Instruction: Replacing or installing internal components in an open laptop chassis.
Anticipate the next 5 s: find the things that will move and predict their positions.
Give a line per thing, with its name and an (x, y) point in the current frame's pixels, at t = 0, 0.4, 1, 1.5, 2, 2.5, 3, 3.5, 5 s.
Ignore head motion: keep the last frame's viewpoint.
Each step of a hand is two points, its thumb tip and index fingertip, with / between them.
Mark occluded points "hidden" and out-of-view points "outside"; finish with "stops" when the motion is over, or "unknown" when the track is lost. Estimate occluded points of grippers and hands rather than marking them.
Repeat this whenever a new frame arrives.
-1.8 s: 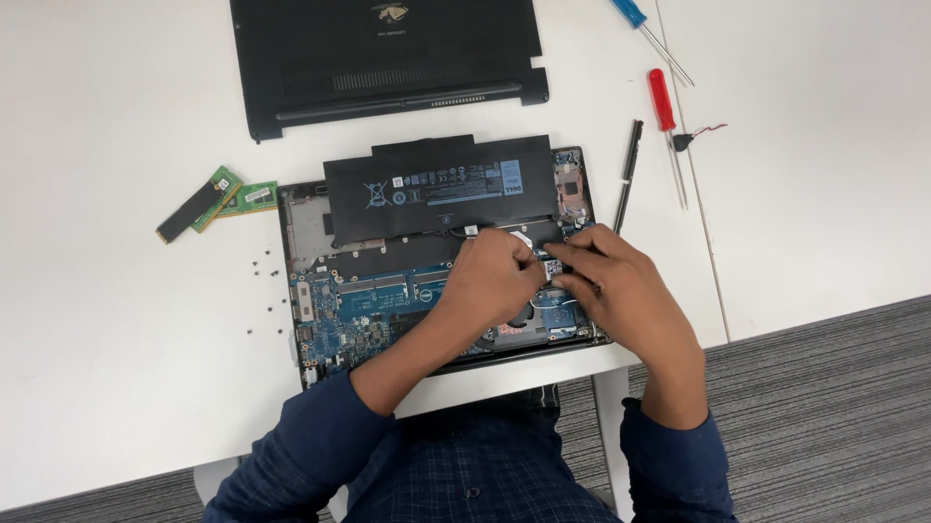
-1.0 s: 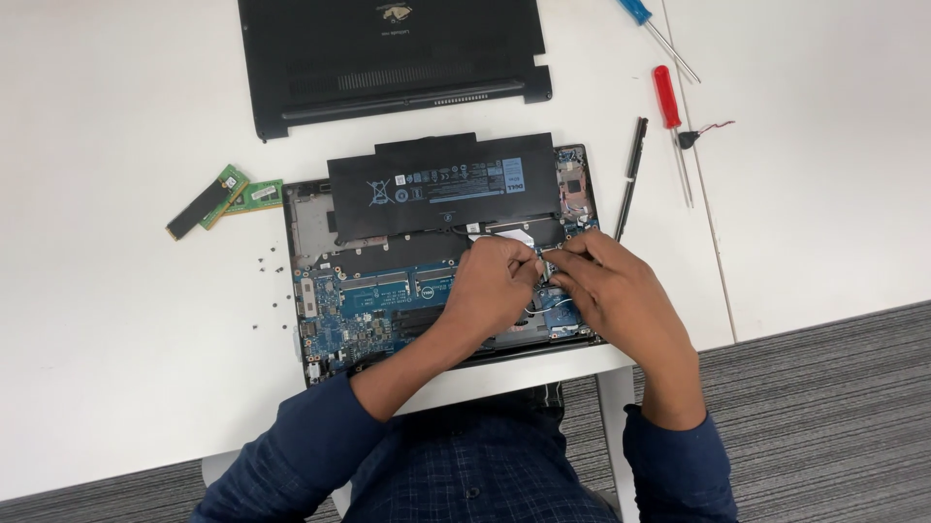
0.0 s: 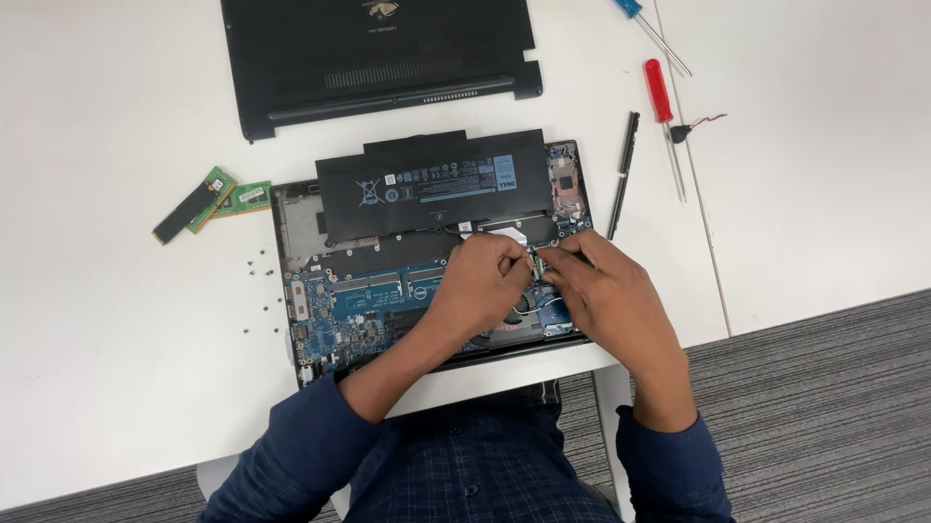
left hand: (523, 267)/(523, 282) (528, 263)/(524, 277) (529, 265)/(533, 278) (530, 263)/(532, 278) (526, 270)/(524, 283) (531, 263)/(531, 255) (533, 269)/(530, 260) (529, 274)/(526, 271) (512, 259)/(507, 254)

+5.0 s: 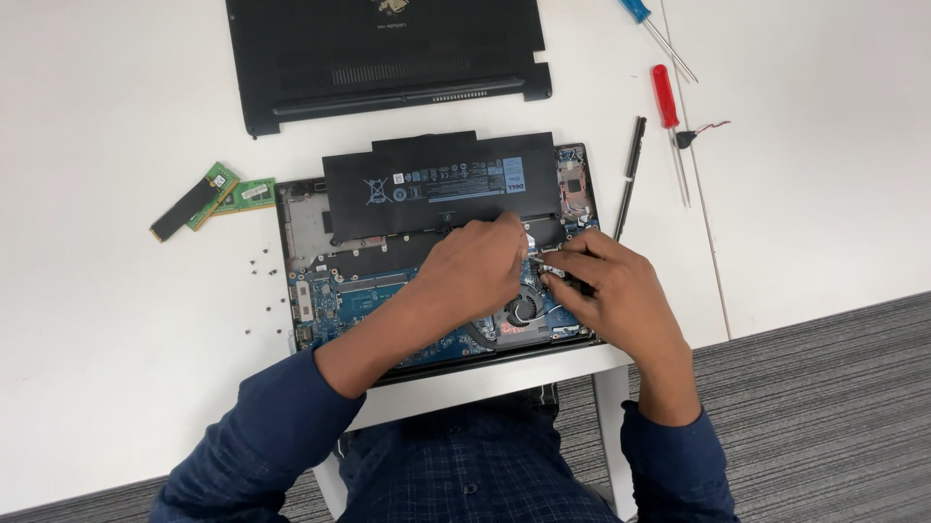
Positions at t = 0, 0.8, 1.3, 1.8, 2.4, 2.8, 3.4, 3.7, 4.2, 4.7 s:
left hand: (515, 256)/(509, 251) (512, 271)/(516, 235) (501, 263)/(504, 245) (506, 259)/(509, 245) (501, 271)/(503, 245) (517, 249)/(511, 246) (516, 248)/(509, 247) (517, 247)/(510, 248) (519, 248)/(510, 248) (505, 305)/(515, 259)
right hand: (547, 281)/(545, 259) (548, 283)/(547, 259) (553, 279)/(546, 256) (558, 285)/(543, 259) (553, 285)/(549, 264) (552, 293)/(549, 266) (553, 299)/(546, 268) (555, 297)/(550, 270) (551, 307)/(550, 269) (554, 293)/(561, 261)

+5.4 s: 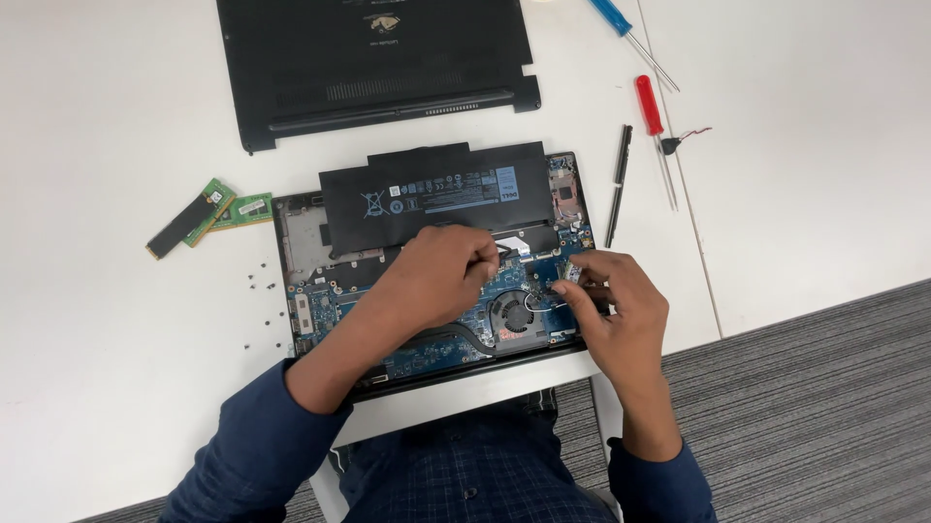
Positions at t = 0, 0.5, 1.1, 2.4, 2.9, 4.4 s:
small Wi-Fi card with white label: (572, 272) (563, 281) (559, 279) (548, 271) stops
left hand: (487, 272)/(481, 277) (484, 262)/(476, 267) (512, 255)/(505, 259) (537, 272)/(532, 286) (537, 273)/(530, 291) (527, 282)/(523, 293)
right hand: (556, 282)/(576, 260) (550, 292)/(563, 267) (543, 290)/(567, 263) (549, 294)/(572, 283) (548, 294)/(572, 281) (543, 289)/(553, 253)

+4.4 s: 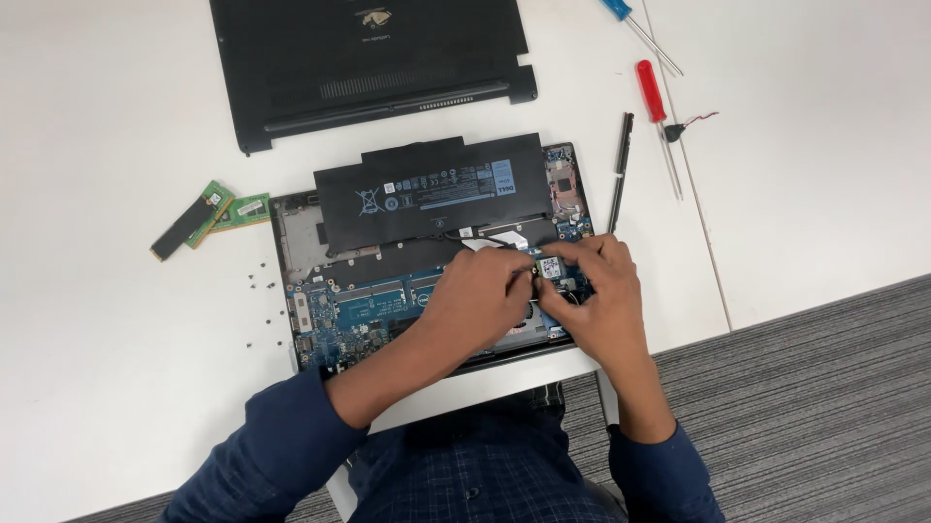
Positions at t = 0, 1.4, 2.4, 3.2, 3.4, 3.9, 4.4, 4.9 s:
left hand: (524, 278)/(521, 290) (510, 295)/(516, 262) (470, 260)/(457, 267) (516, 286)/(500, 280) (531, 287)/(515, 272) (508, 283)/(513, 264) (528, 263)/(524, 256) (514, 265)/(521, 255)
right hand: (541, 286)/(550, 249) (570, 279)/(553, 258) (556, 285)/(543, 278) (563, 287)/(544, 273) (561, 289)/(549, 274) (555, 278)/(546, 259) (552, 272)/(554, 258) (548, 277)/(549, 265)

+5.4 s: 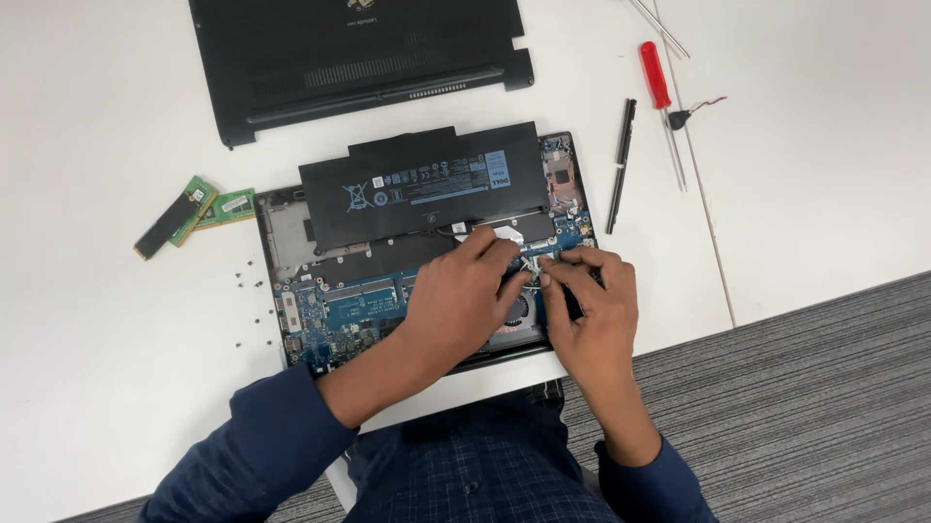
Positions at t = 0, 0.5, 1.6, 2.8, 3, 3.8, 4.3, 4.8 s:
left hand: (523, 279)/(509, 258) (507, 300)/(529, 278) (506, 273)/(524, 263) (503, 271)/(528, 242) (502, 272)/(525, 245) (519, 269)/(514, 257) (519, 286)/(506, 274) (529, 289)/(513, 282)

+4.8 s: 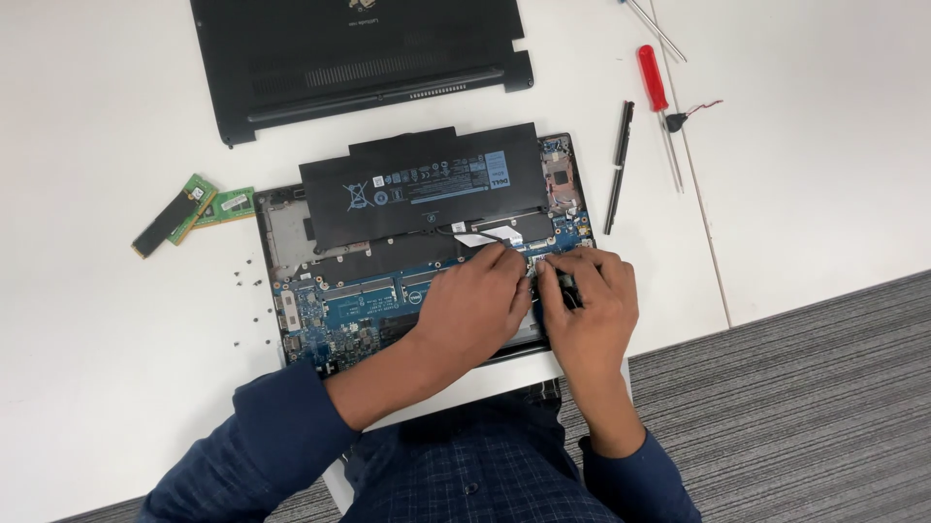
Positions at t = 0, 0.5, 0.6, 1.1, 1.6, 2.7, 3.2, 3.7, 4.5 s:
left hand: (527, 285)/(511, 279) (529, 282)/(514, 274) (527, 281)/(513, 271) (524, 281)/(527, 251) (528, 274)/(529, 259) (529, 274)/(522, 262) (530, 275)/(526, 265) (527, 275)/(530, 258) (527, 277)/(526, 254)

